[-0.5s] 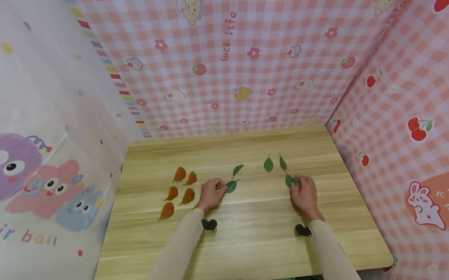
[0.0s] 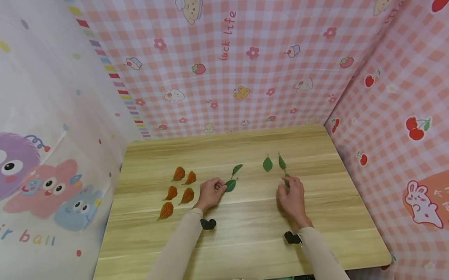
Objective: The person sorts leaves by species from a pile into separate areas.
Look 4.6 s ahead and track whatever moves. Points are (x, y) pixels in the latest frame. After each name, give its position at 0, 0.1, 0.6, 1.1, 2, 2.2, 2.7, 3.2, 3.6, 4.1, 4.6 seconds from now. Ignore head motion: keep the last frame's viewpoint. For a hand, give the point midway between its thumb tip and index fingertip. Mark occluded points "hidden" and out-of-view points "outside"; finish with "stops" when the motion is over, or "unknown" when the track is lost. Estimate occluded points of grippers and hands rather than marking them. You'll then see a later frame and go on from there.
broad green leaf: (230, 185) (231, 186) (233, 184) (241, 184) (244, 185) (245, 185) (245, 185) (246, 185) (249, 186) (250, 186) (257, 185)
left hand: (225, 184) (225, 184) (229, 184) (237, 185) (240, 187) (241, 187) (242, 187) (243, 188) (246, 188) (246, 187) (253, 184)
right hand: (278, 180) (275, 181) (260, 183) (244, 184) (245, 186) (245, 186) (246, 187) (246, 187) (250, 188) (256, 188) (275, 185)

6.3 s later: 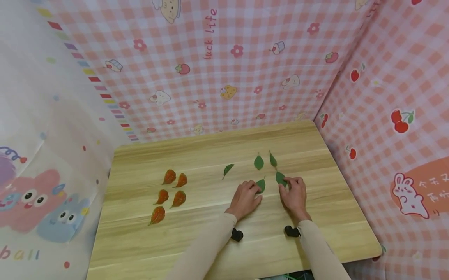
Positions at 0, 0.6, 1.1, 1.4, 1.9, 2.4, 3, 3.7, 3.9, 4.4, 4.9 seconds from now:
narrow curled green leaf: (228, 169) (228, 169) (228, 169) (228, 169) (228, 169) (228, 168) (232, 173) (243, 190) (244, 191) (246, 189) (252, 185)
left hand: (259, 191) (262, 191) (264, 189) (263, 189) (229, 170) (227, 171) (229, 175) (239, 181) (240, 179) (243, 186) (251, 181)

